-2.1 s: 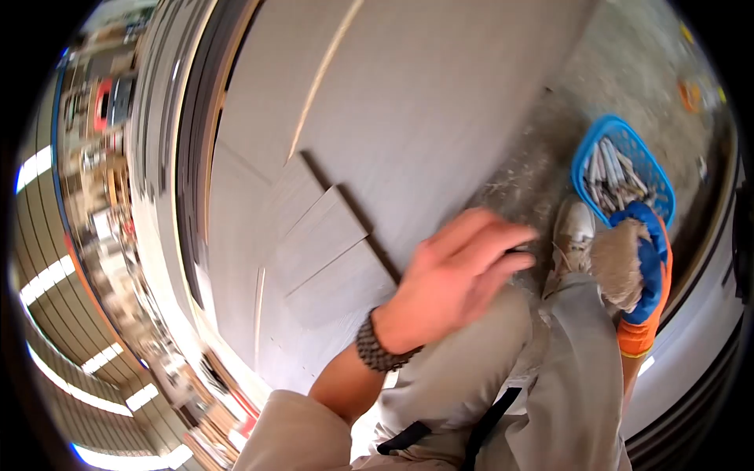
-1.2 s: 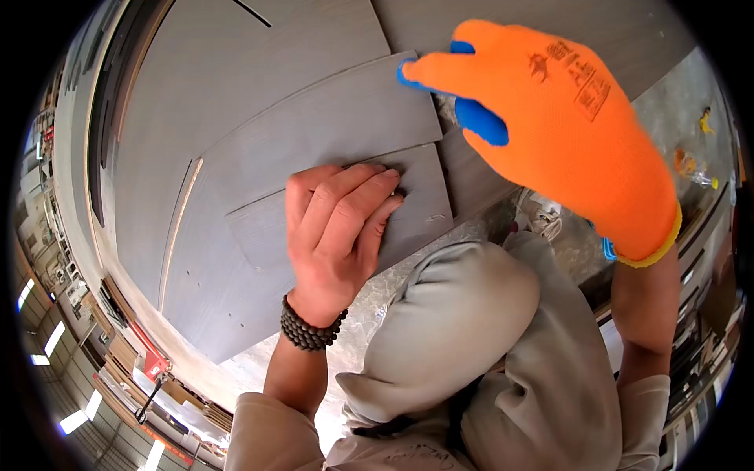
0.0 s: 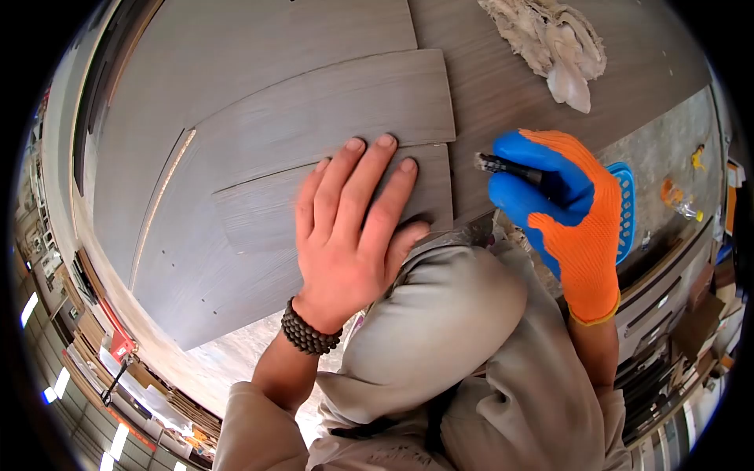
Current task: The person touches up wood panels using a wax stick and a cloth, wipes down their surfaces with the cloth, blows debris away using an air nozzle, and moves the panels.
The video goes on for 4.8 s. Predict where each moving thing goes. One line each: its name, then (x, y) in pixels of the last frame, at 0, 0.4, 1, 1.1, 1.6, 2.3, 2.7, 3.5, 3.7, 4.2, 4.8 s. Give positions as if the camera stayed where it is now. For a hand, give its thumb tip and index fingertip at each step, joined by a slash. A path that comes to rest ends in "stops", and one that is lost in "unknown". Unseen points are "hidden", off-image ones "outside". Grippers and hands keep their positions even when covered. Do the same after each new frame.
dark wax stick: (509, 168) (480, 166) (432, 174) (448, 177) (432, 174) (502, 152) (512, 154) (544, 184) (392, 231) (236, 331) (247, 260)
small plain gray wood panel: (336, 206) (336, 217) (337, 216) (337, 216) (340, 215) (344, 210) (347, 209) (318, 207) (287, 209) (227, 238) (262, 215)
left hand: (423, 220)/(405, 163) (418, 257)/(399, 203) (415, 249)/(402, 206) (418, 253)/(399, 201) (422, 253)/(402, 203) (425, 252)/(406, 191) (419, 225)/(425, 172) (327, 241)/(322, 219) (327, 262)/(324, 250) (238, 347)/(232, 318) (253, 262)/(236, 252)
right hand: (503, 190)/(509, 144) (491, 185)/(481, 141) (461, 208)/(439, 157) (479, 214)/(455, 163) (465, 201)/(445, 155) (514, 169)/(506, 134) (518, 169)/(516, 130) (543, 200)/(538, 158) (395, 253)/(384, 179) (252, 332)/(248, 325) (294, 184)/(238, 181)

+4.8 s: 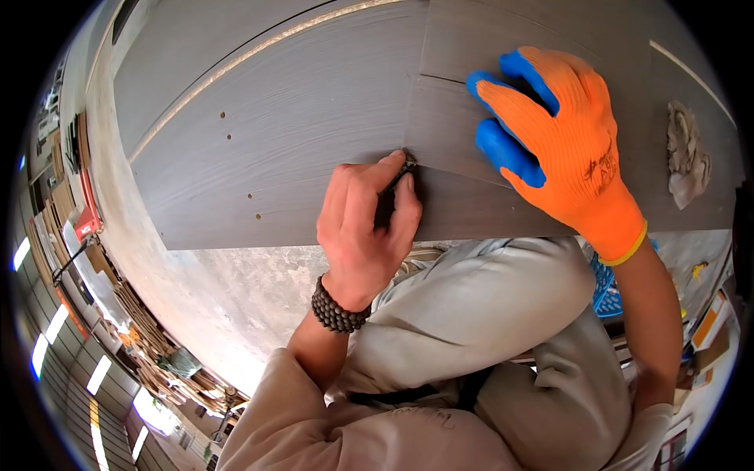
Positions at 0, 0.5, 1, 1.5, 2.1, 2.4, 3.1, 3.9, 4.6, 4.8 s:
dark wax stick: (402, 172) (415, 163) (390, 167) (366, 171) hidden hidden hidden hidden hidden hidden
small plain gray wood panel: (501, 141) (504, 137) (509, 137) (505, 137) (503, 141) (495, 137) (500, 143) (494, 145) (527, 154) (527, 154)
left hand: (402, 177)/(397, 156) (410, 176)/(407, 156) (383, 185)/(405, 158) (413, 170)/(388, 169) (420, 167)/(383, 171) (411, 166)/(379, 169) (406, 164)/(374, 163) (390, 159)/(389, 159) (686, 281)/(667, 290) (671, 309)/(656, 295)
right hand: (516, 129)/(489, 89) (509, 122)/(487, 87) (512, 127)/(492, 89) (510, 126)/(492, 87) (515, 124)/(507, 95) (506, 115)/(498, 91) (515, 129)/(516, 108) (477, 141)/(473, 116) (624, 314)/(667, 294) (639, 317)/(653, 305)

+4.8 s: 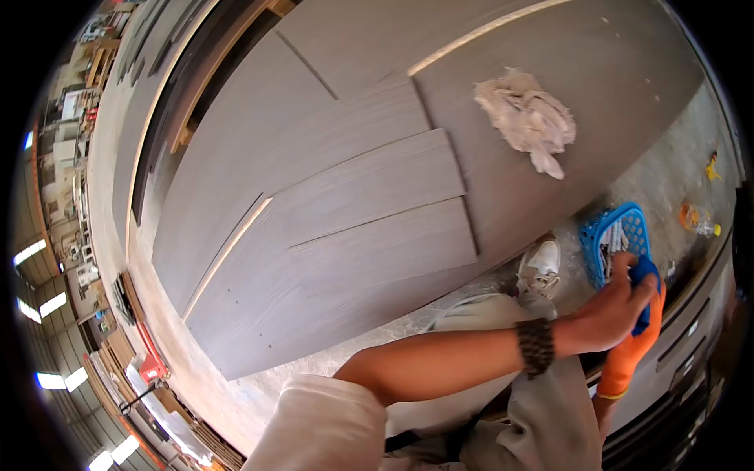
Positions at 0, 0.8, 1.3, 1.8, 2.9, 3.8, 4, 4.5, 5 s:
beige wiping cloth: (527, 118) (527, 118) (527, 118) (527, 118) (491, 99) (638, 346) (634, 360) (618, 360) (652, 349)
small plain gray wood panel: (389, 247) (389, 247) (396, 265) (314, 317) hidden hidden hidden hidden hidden
small plain gray wood panel: (371, 188) (365, 195) (356, 217) (262, 297) (190, 345) hidden hidden hidden hidden
small plain gray wood panel: (344, 133) (355, 131) (363, 141) (286, 211) hidden hidden hidden hidden hidden
left hand: (647, 273)/(633, 267) (391, 193)/(369, 133) (324, 204)/(301, 166) (260, 284)/(225, 262) (259, 274)/(238, 255) (680, 332)/(671, 339) (656, 364)/(655, 349) (658, 379)/(653, 360) (658, 366)/(670, 363)
right hand: (630, 300)/(644, 276) (626, 196)/(637, 146) (444, 216)/(409, 145) (285, 257)/(247, 233) (490, 137)/(469, 51) (666, 389)/(665, 366) (659, 400)/(662, 377) (619, 387)/(622, 363) (659, 374)/(662, 359)

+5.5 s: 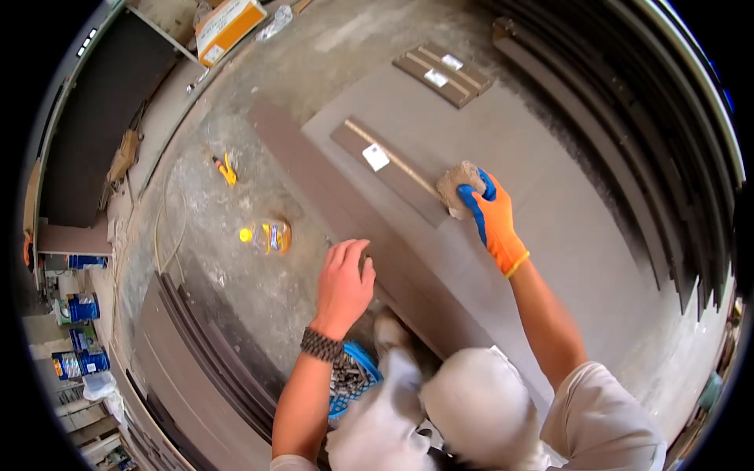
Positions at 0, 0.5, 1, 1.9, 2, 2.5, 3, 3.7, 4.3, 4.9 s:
beige wiping cloth: (458, 187) (444, 54) (416, 118) (396, 153) (373, 160) (301, 190) (318, 197) (327, 207) (404, 135) (330, 229)
short grooved panel with label: (455, 66) (444, 65) (436, 116) (436, 159) stops
short grooved panel with label: (434, 80) (431, 80) (408, 141) (406, 182) stops
longer grooved panel with label: (389, 168) (394, 165) (395, 175) (417, 225) stops
plastic bottle with yellow cap: (269, 235) (269, 235) (269, 235) (269, 235) (269, 235) (320, 260) (318, 271) (315, 273) (268, 249) (270, 248)
left hand: (370, 263)/(366, 243) (415, 196)/(411, 159) (421, 207)/(412, 169) (275, 245)/(248, 243) (275, 239)/(248, 236) (322, 256)/(301, 240) (326, 266)/(305, 248) (324, 274)/(304, 255) (272, 260)/(249, 253) (285, 299)/(270, 296)
right hand: (468, 187)/(471, 170) (453, 52)/(459, 40) (428, 140)/(434, 112) (412, 149)/(411, 139) (393, 157)/(388, 149) (318, 193)/(317, 184) (331, 195)/(327, 196) (332, 209)/(328, 212) (422, 141)/(420, 122) (338, 265)/(337, 257)

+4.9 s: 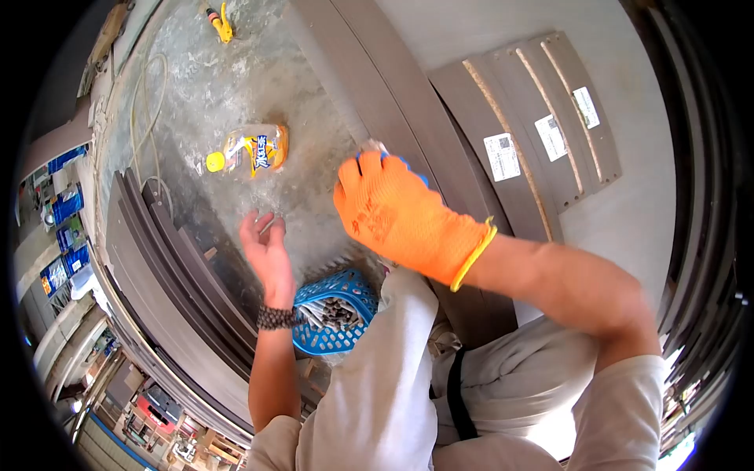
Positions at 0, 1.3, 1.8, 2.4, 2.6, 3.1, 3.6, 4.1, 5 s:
beige wiping cloth: (372, 150) (548, 29) (564, 29) (556, 79) (572, 101) (571, 193) (623, 180) (614, 86) (537, 192)
short grooved panel with label: (582, 108) (582, 122) (592, 117) (601, 157) (600, 153) (599, 144) (592, 138) stops
short grooved panel with label: (545, 132) (540, 113) (544, 117) (569, 153) (569, 153) (569, 153) (569, 153) (557, 142) (540, 136)
left hand: (275, 222)/(255, 211) (590, 200)/(604, 167) (593, 192)/(603, 165) (561, 69)/(566, 64) (589, 81)/(603, 86) (588, 132)/(607, 134) (590, 137)/(604, 133) (587, 158)/(596, 151) (526, 128)/(558, 101)
right hand: (369, 207)/(370, 193) (564, 50)/(561, 25) (579, 48)/(583, 29) (574, 116)/(563, 95) (582, 145)/(572, 122) (565, 238)/(566, 223) (622, 204)/(629, 180) (610, 127)/(613, 104) (541, 220)/(541, 198)

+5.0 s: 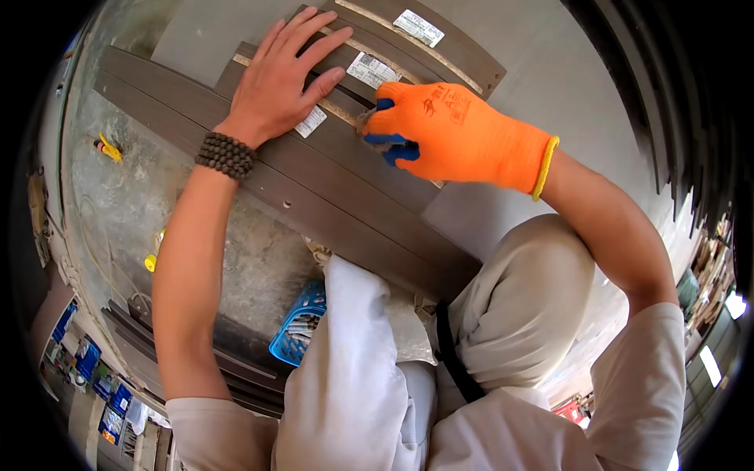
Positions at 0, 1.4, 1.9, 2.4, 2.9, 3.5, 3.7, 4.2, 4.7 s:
beige wiping cloth: (372, 130) hidden hidden (465, 221) (453, 139) (576, 349) (411, 447) outside (331, 283)
short grooved panel with label: (418, 35) (418, 35) (418, 35) (418, 35) (420, 34) (263, 155) (287, 412) (406, 463) (448, 451)
short grooved panel with label: (371, 73) (371, 73) (371, 73) (371, 73) (383, 74) (381, 295) (377, 436) (377, 436) (285, 279)
longer grooved panel with label: (324, 124) (340, 154) (335, 133) (349, 140) (349, 140) (349, 140) (349, 140) (349, 140) hidden
left hand: (334, 78)/(346, 31) (257, 62)/(255, 61) (259, 68)/(251, 61) (301, 39)/(275, 31) (354, 5)/outside (148, 341)/(118, 298) (262, 437)/(237, 435) outside/(390, 469) (450, 461)/(453, 459)
right hand: (398, 152)/(381, 132) (241, 147)/(223, 133) (357, 237)/(329, 224) (477, 228)/(474, 170) (470, 136)/(464, 129) (629, 390)/(646, 203) (407, 469)/(387, 423) outside/(414, 460) (310, 295)/(316, 268)

